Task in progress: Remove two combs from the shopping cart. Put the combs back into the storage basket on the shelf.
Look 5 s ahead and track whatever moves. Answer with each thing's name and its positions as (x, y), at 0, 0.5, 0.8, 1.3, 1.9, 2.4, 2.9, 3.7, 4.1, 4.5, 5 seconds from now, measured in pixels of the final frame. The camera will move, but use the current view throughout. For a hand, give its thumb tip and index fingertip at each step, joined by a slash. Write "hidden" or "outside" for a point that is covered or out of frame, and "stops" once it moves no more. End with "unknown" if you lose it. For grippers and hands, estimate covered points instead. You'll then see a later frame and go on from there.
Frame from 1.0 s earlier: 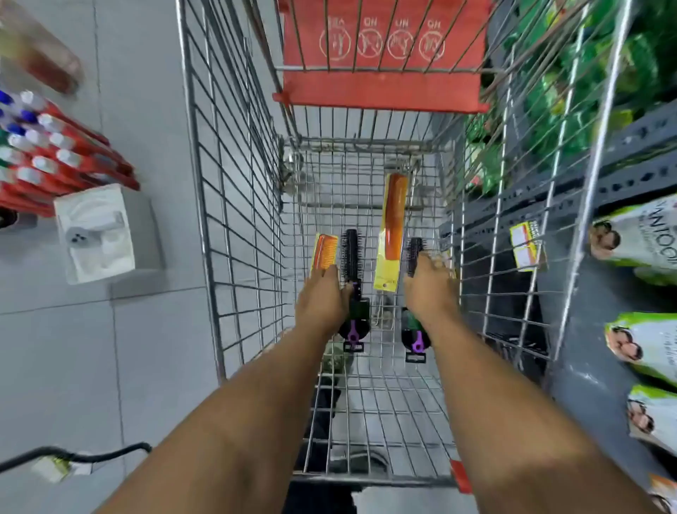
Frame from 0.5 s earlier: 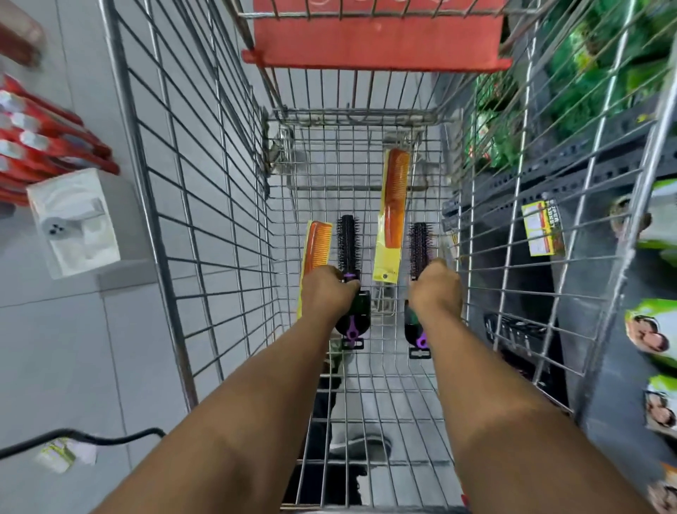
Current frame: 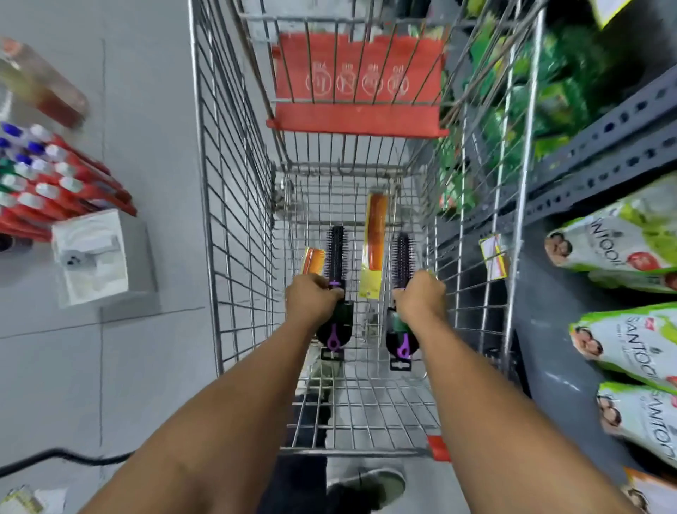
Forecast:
round black hairbrush with purple handle: (335, 293) (343, 293) (559, 354) hidden hidden outside outside outside outside outside outside
round black hairbrush with purple handle: (401, 300) (460, 312) outside hidden hidden outside outside outside outside outside outside
left hand: (343, 287)/(333, 290) (362, 275)/(350, 272) (599, 323)/(575, 309) unknown
right hand: (405, 290)/(407, 291) (446, 270)/(478, 269) outside unknown

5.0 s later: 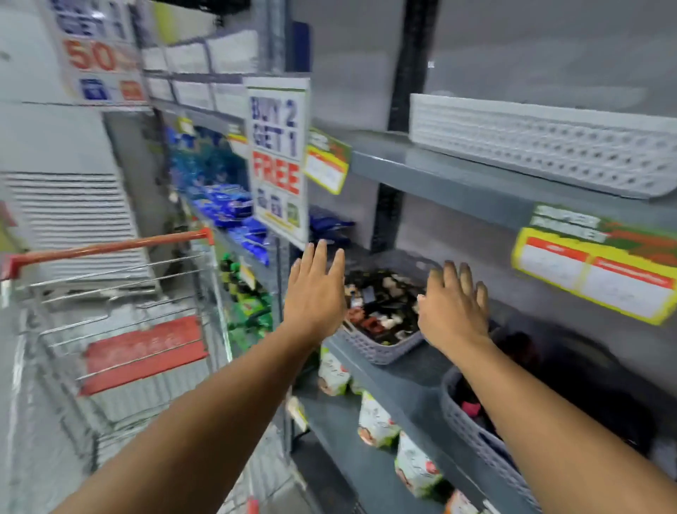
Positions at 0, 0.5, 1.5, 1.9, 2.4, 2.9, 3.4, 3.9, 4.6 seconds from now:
orange comb on yellow card: hidden outside outside outside outside (139, 466) (269, 397) (546, 489) outside
orange comb on yellow card: hidden (195, 457) (195, 457) (195, 457) (198, 448) (195, 410) (345, 382) outside outside
left hand: (336, 282)/(336, 245) (92, 336)/(97, 300) outside outside (131, 499)/(131, 502) (133, 445)/(132, 447) (275, 374)/(278, 375) (573, 472)/(573, 471) outside
right hand: (422, 297)/(435, 270) (216, 314)/(228, 283) (191, 471)/(201, 462) (192, 478)/(208, 461) (199, 460)/(199, 460) (194, 425)/(193, 422) (341, 396)/(333, 404) outside outside

